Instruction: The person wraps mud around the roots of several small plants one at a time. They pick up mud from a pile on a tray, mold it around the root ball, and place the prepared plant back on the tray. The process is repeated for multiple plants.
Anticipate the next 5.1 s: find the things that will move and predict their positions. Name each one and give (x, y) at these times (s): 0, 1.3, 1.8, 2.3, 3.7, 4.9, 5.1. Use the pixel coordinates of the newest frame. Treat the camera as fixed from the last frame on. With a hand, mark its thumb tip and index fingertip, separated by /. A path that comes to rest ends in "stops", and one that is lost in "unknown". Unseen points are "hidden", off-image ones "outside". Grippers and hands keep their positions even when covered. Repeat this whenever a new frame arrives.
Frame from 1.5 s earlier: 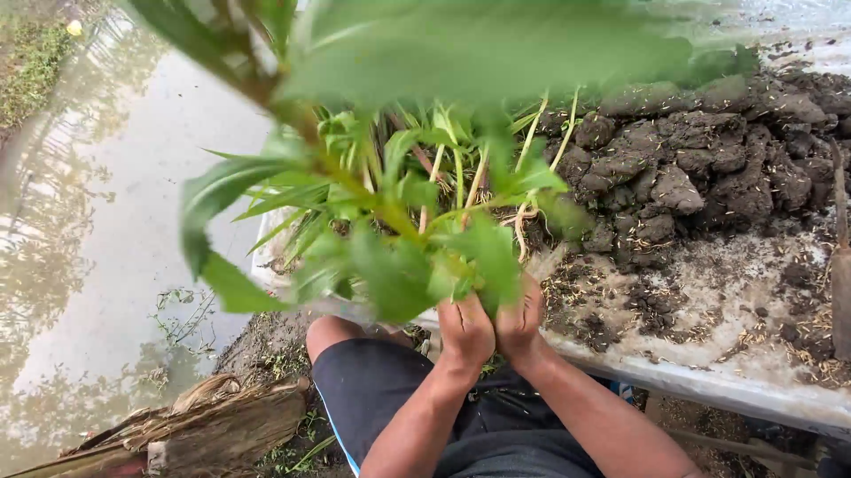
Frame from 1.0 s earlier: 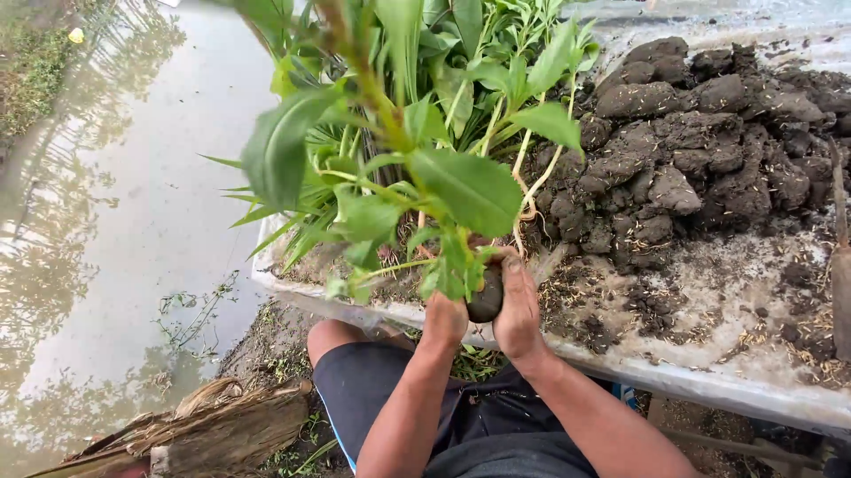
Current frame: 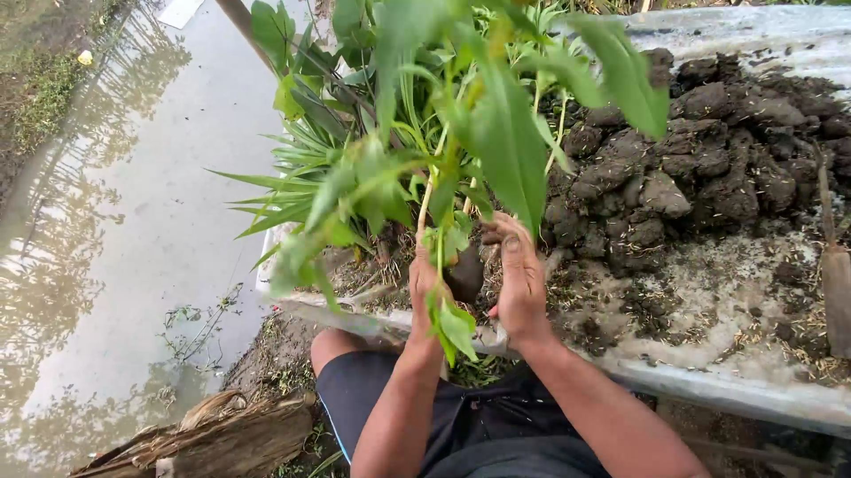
leafy plant with mud root ball: (452, 206) outside outside hidden hidden hidden hidden
bunch of thin red-based seedlings: (466, 161) (466, 161) (466, 161) (466, 161) (369, 74) (549, 111) (544, 102)
left hand: (422, 256)/(449, 240) (427, 274)/(433, 260) (437, 270)/(438, 259) (444, 213)/(427, 195) (382, 213)/(394, 193) (537, 171)/(517, 161) (522, 157)/(502, 137)
right hand: (515, 237)/(490, 221) outside unknown

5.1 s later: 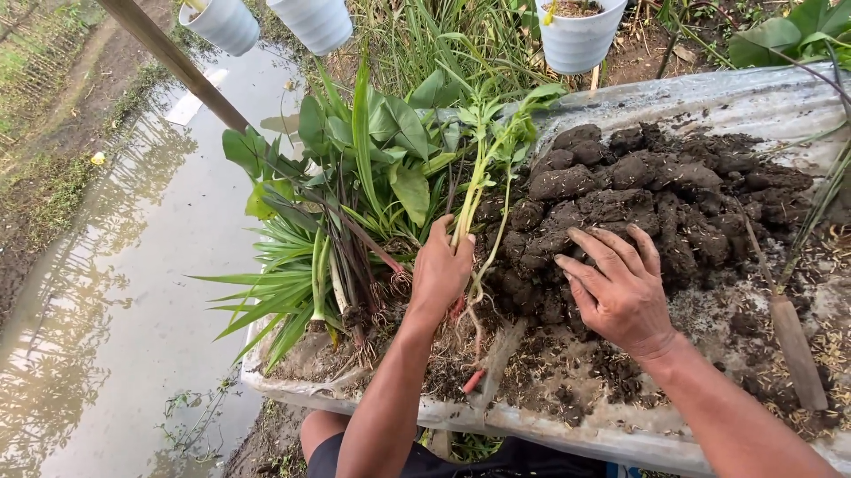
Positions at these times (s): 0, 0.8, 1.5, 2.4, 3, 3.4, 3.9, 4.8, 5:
bunch of thin red-based seedlings: (475, 197) (487, 211) (474, 216) (467, 215) stops
dark-stemmed taro plant: (451, 189) (451, 189) (451, 189) (435, 189) (350, 164) (328, 179) (354, 162) (444, 197) (444, 197)
left hand: (469, 240)/(453, 221) (494, 271)/(486, 273) (472, 268)/(469, 256) (432, 234)/(428, 235) (364, 246)/(376, 231) (362, 253)/(371, 238) (377, 252)/(370, 230) (330, 280)/(306, 271) (326, 279)/(316, 271)
right hand: (569, 267)/(558, 256) (566, 269)/(556, 259) (566, 269)/(556, 260) (565, 271)/(554, 262) (563, 274)/(556, 260) (562, 275)/(556, 261) (549, 283)/(544, 269) stops

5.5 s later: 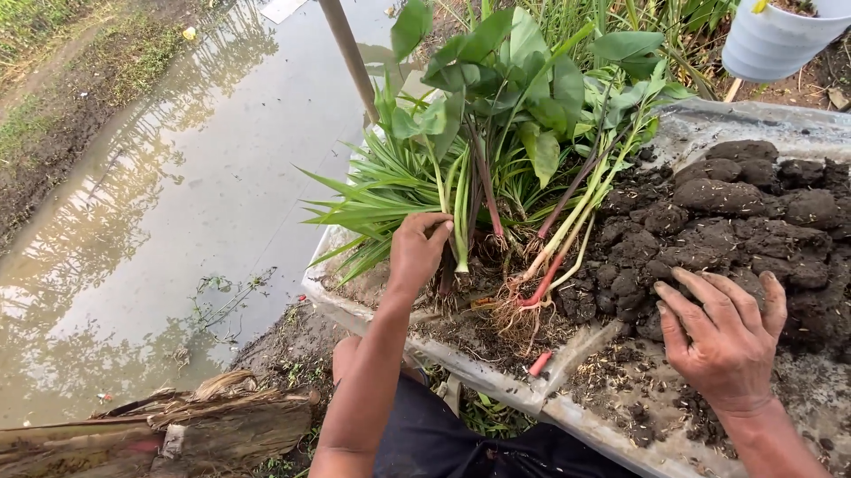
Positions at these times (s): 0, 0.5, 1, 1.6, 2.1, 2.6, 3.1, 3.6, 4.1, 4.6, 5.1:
bunch of broad-leaved plants: (468, 153) (463, 153) (500, 146) (535, 134) stops
pandan plant with long narrow leaves: (375, 212) (375, 212) (375, 212) (375, 212) (355, 150) (355, 141) (461, 198) (471, 212) (466, 182) (383, 197) (407, 215)
left hand: (450, 225)/(449, 219) (481, 229)/(434, 194) (502, 226)/(465, 182) (445, 211)/(457, 190) (415, 182)/(421, 177) (409, 186)/(416, 179) (470, 232)/(499, 225) (420, 119)/(411, 110) (469, 250)/(466, 220) (425, 243)/(424, 236) (444, 265)/(441, 259)
right hand: (665, 299)/(663, 286) (567, 296)/(566, 271) (576, 303)/(574, 281) (577, 301)/(575, 278) (581, 292)/(574, 278) (575, 292)/(572, 272) (521, 258)/(517, 247) (541, 268)/(526, 275) (520, 263)/(513, 262) (648, 351)/(657, 317) (742, 403)/(773, 382)

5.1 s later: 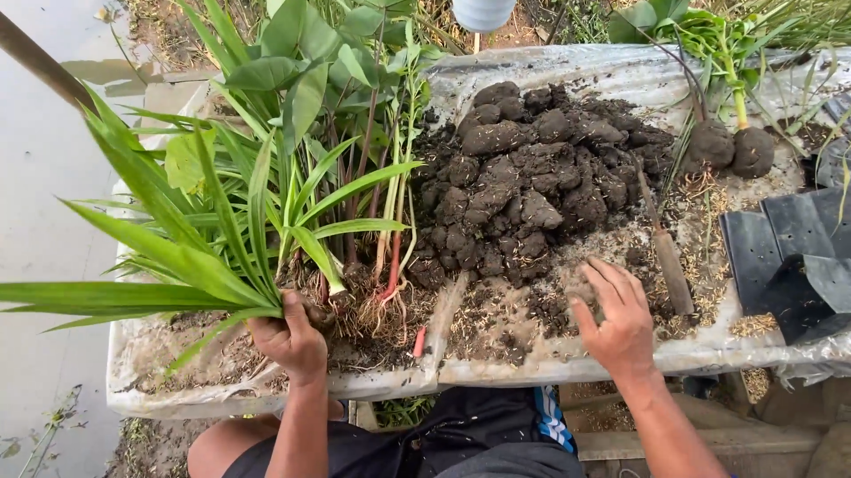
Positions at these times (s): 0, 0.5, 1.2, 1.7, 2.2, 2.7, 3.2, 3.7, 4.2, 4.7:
pandan plant with long narrow leaves: (213, 266) (235, 277) (262, 298) (220, 263) (207, 268) (213, 276) (214, 275) (216, 272) (216, 271) (222, 276)
rough clump of mud: hidden hidden hidden hidden hidden hidden hidden hidden (656, 204) (617, 282)
left hand: (288, 297)/(281, 293) (309, 309)/(302, 311) (316, 323)/(294, 318) (296, 301)/(303, 310) (284, 303)/(281, 309) (284, 307)/(280, 316) (290, 307)/(287, 317) stops
right hand: (570, 295)/(580, 269) (561, 297)/(569, 270) (562, 292)/(569, 268) (601, 285)/(608, 263) (676, 277)/(695, 246) (670, 278)/(689, 256) (629, 221)/(643, 160) (634, 215)/(640, 168) (634, 226)/(671, 182) (633, 309)/(613, 257)

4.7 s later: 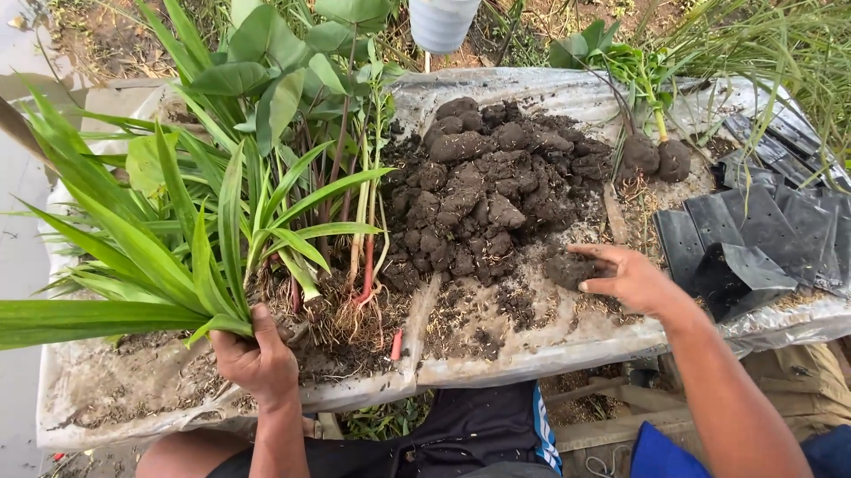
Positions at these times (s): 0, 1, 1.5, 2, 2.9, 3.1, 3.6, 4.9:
pandan plant with long narrow leaves: (179, 281) (179, 280) (187, 278) (196, 286) (184, 278) (179, 275) (185, 277) (188, 275)
rough clump of mud: (572, 270) (564, 263) (561, 260) (559, 258) (562, 269) (567, 270) (563, 266) (563, 256)
right hand: (587, 291)/(567, 247) (574, 277)/(558, 247) (570, 268)/(567, 245) (558, 268)/(563, 246) (559, 293)/(570, 246) (584, 287)/(560, 281) (558, 280)/(578, 253) (568, 285)/(566, 264)

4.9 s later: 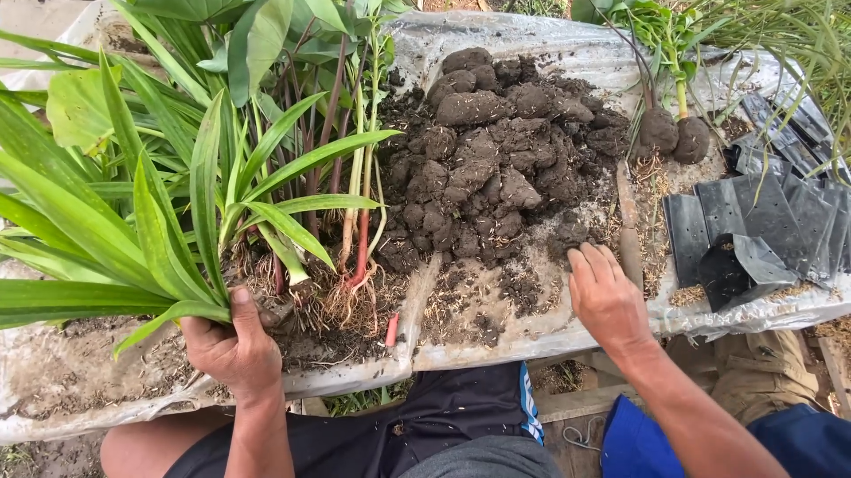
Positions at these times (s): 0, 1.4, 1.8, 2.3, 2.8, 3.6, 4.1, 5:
pandan plant with long narrow leaves: (144, 255) (133, 257) (131, 255) (131, 249) (146, 247) (161, 237) (169, 262) (176, 261)
small mud ball: hidden (554, 290) (518, 297) (484, 320) (459, 296) (402, 256) (417, 257) (417, 257)
left hand: (239, 289)/(232, 306) (235, 294)/(233, 305) (235, 296)/(233, 310) (246, 293)/(234, 285) (247, 293)/(246, 304) (244, 296)/(236, 291) stops
right hand: (571, 271)/(573, 249) (563, 261)/(546, 267) (534, 277)/(507, 277) (494, 277)/(492, 326) (452, 267)/(446, 282) (386, 274)/(377, 249) (395, 268)/(393, 241) (403, 264)/(393, 244)

